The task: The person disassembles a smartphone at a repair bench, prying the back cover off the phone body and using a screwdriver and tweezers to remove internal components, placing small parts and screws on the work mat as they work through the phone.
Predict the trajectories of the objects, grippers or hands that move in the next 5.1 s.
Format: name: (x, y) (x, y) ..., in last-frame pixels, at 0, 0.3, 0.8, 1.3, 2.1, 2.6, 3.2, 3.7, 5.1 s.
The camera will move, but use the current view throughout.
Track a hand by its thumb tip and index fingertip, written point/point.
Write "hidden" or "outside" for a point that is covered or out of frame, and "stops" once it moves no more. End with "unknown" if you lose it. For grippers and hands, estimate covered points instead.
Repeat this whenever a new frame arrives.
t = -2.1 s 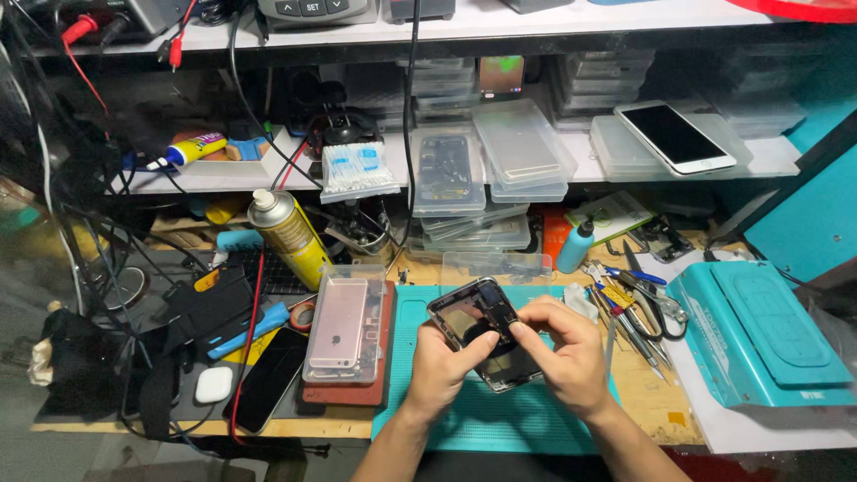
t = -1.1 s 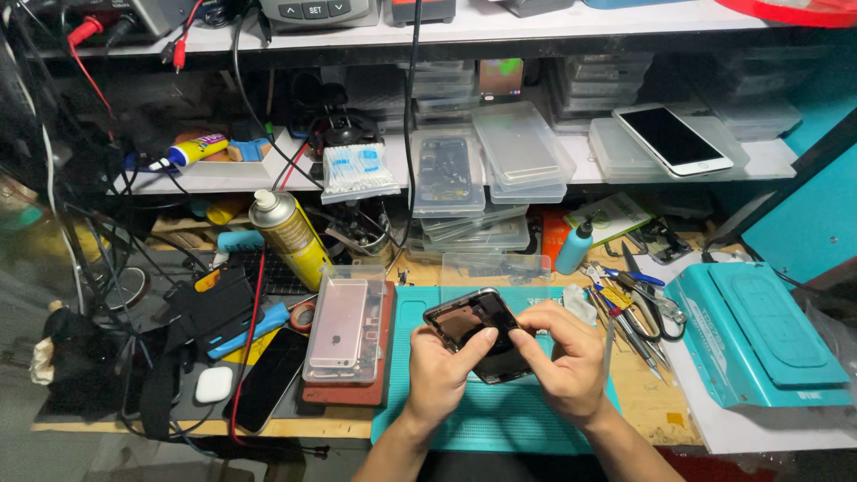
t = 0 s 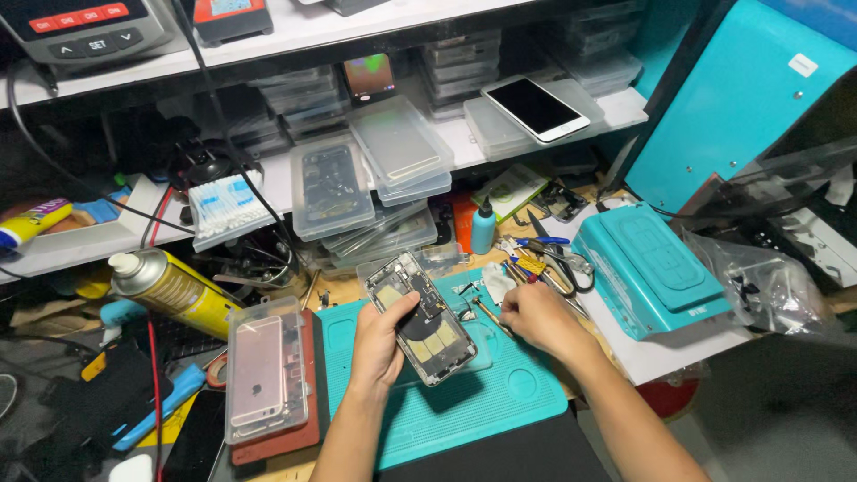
opened smartphone chassis: (420, 319) (407, 324) (412, 331) (419, 338) (427, 360) (417, 345) (409, 341) (414, 351) (410, 357)
metal tweezers: (512, 273) (510, 270) (519, 282) (474, 282) (467, 279) (453, 281) (421, 313) (421, 315) (413, 319)
left hand: (412, 295)/(417, 283) (395, 297)/(402, 288) (406, 299)/(411, 290) (420, 308)/(424, 299) (428, 327)/(432, 313) (399, 307)/(412, 291) (406, 311)/(394, 266) (405, 320)/(410, 277) (404, 324)/(412, 282)
right hand: (504, 315)/(508, 312) (499, 307)/(511, 301) (527, 287)/(526, 236) (477, 289)/(462, 267) (443, 298)/(447, 281) (453, 280)/(439, 274) (432, 317)/(431, 309) (433, 319)/(431, 312) (427, 324)/(429, 315)

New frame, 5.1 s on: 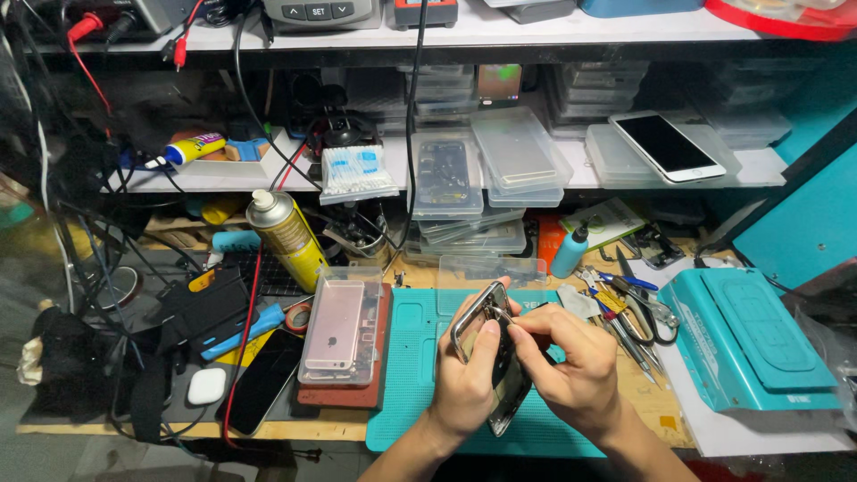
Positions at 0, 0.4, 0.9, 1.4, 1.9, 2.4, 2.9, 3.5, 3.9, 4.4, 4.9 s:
metal tweezers: (513, 321) (513, 322) (512, 313) (511, 314) (509, 315) (508, 316) (519, 302) (562, 305) (555, 313) stops
left hand: (492, 325)/(508, 288) (494, 325)/(510, 295) (484, 314)/(506, 294) (487, 317)/(505, 289) (486, 318)/(502, 289) (488, 318)/(505, 303) (483, 304)/(498, 294) (506, 309)/(512, 296) (501, 311)/(501, 306) (498, 315)/(497, 316) (504, 322)/(506, 312)
right hand: (514, 331)/(518, 323) (514, 332)/(519, 328) (509, 322)/(514, 316) (510, 322)/(515, 318) (509, 325)/(515, 321) (508, 325)/(512, 322) (521, 311)/(519, 306) (528, 315)/(529, 314) (521, 324)/(525, 326) stops

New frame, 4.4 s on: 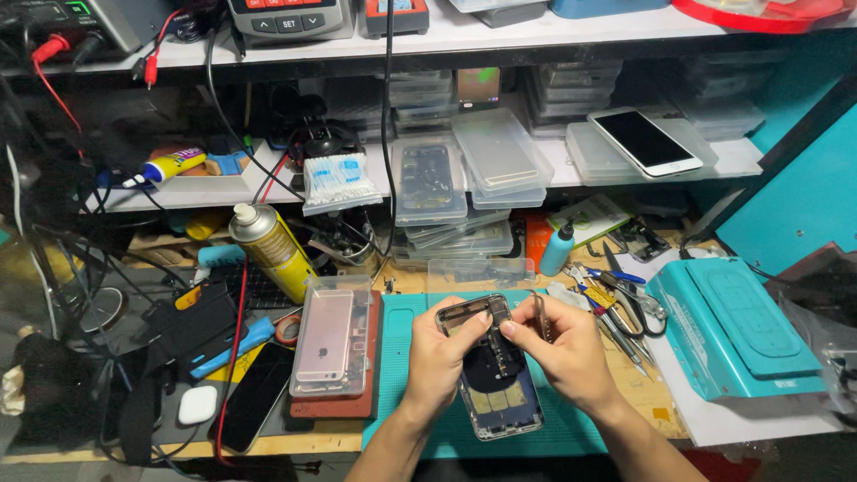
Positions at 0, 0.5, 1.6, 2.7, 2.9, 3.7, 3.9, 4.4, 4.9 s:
opened smartphone chassis: (491, 367) (491, 366) (499, 361) (518, 351) (512, 351) (484, 327) (486, 325) (485, 336) (494, 357)
metal tweezers: (542, 317) (544, 314) (553, 317) (581, 300) (576, 300) (545, 309) (550, 310) (544, 314) (555, 302)
left hand: (486, 317)/(486, 318) (493, 324)/(494, 313) (497, 312)/(493, 311) (518, 343)/(527, 324) (510, 333)/(520, 320) (472, 307)/(480, 297) (482, 316)/(484, 303) (482, 326)/(490, 312) (496, 338)/(505, 325)
right hand: (508, 329)/(514, 331) (510, 326)/(514, 330) (519, 325)/(525, 329) (545, 309)/(545, 310) (541, 308)/(540, 308) (515, 324)/(510, 317) (518, 324)/(512, 315) (513, 324)/(511, 321) (521, 311)/(518, 305)

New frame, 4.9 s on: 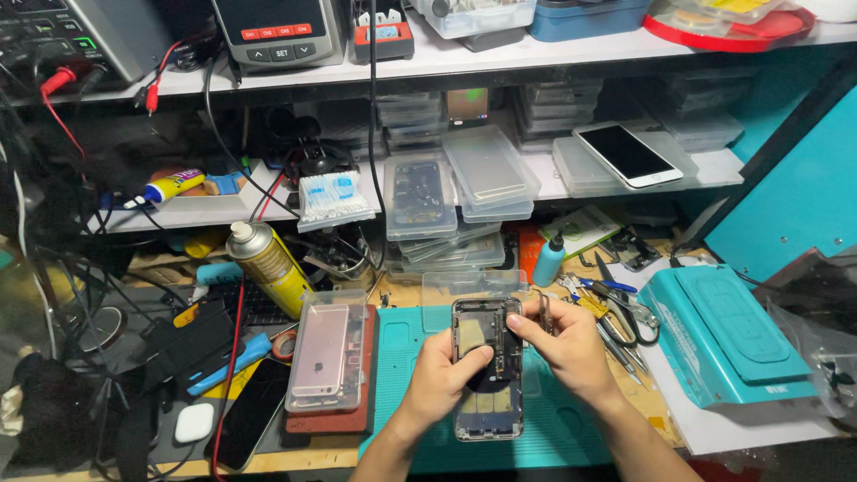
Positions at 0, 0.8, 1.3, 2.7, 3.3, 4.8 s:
opened smartphone chassis: (487, 370) (466, 336) (475, 319) (484, 311) (467, 310) (494, 295)
metal tweezers: (546, 313) (564, 298) (541, 293) (531, 281) (515, 280) (553, 289)
left hand: (489, 350)/(498, 337) (461, 315)/(469, 307) (470, 298)/(477, 287) (480, 295)/(489, 282) (469, 293)/(474, 282) (503, 291)/(500, 272)
right hand: (514, 322)/(511, 317) (541, 294)/(533, 291) (521, 291)/(510, 288) (509, 285)/(505, 291) (492, 290)/(499, 292) (522, 296)/(521, 299)

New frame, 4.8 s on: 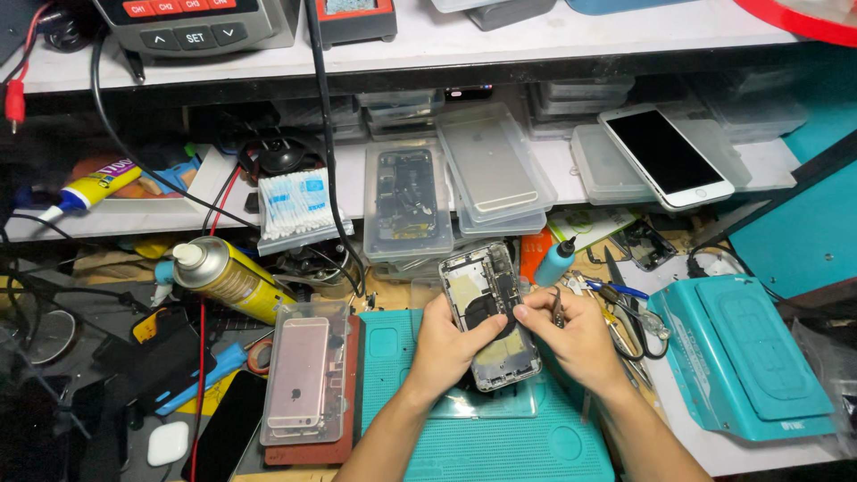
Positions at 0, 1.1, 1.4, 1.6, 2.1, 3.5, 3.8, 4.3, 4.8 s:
opened smartphone chassis: (490, 316) (480, 338) (418, 333) (405, 333) (403, 332) (412, 327) (409, 328) (428, 326) (416, 323)
metal tweezers: (557, 308) (587, 305) (527, 336) (491, 353) (475, 374) (524, 342) (516, 354) (508, 364) (555, 330)
black phone component with flex cable: hidden hidden (498, 370) (498, 370) (498, 370) (498, 370) (498, 370) (494, 366) (509, 349)
left hand: (501, 319)/(499, 294) (491, 310)/(493, 304) (408, 302)/(417, 291) (388, 306)/(401, 294) (388, 308)/(399, 294) (397, 311)/(407, 296) (394, 312)/(405, 299) (404, 316)/(419, 307) (389, 315)/(403, 303)
right hand: (522, 315)/(520, 316) (553, 303)/(548, 299) (512, 339)/(514, 341) (486, 359)/(481, 354) (478, 384)/(463, 367) (519, 356)/(515, 338) (513, 368)/(517, 354) (506, 380)/(518, 370) (528, 350)/(543, 353)

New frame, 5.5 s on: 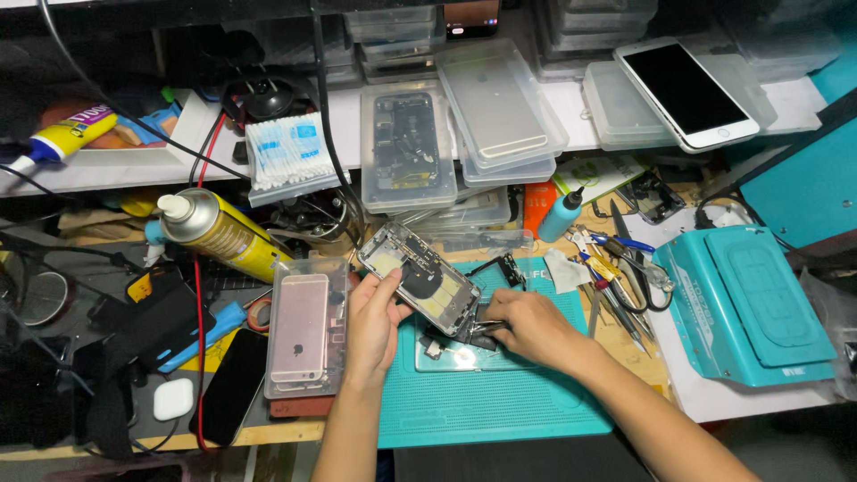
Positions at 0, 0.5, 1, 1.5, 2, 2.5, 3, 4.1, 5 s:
opened smartphone chassis: (418, 277) (417, 276) (485, 261) (490, 277) (485, 285) (483, 305) (481, 308) (497, 339) (483, 321)
metal tweezers: (491, 325) (490, 310) (603, 247) (606, 252) (604, 258) (572, 275) (560, 277) (530, 294) (544, 257)
left hand: (393, 272)/(407, 260) (400, 274)/(404, 258) (477, 269)/(479, 245) (478, 290)/(455, 232) (480, 307)/(443, 230) (484, 325)/(440, 242) (483, 326)/(438, 247) (501, 297)/(514, 281) (483, 278)/(491, 279)
right hand: (492, 335)/(483, 322) (490, 319)/(493, 312) (573, 254)/(564, 244) (566, 261)/(565, 254) (553, 269)/(551, 242) (539, 273)/(552, 255) (530, 270)/(538, 257) (529, 292)/(523, 284) (517, 262)/(504, 242)

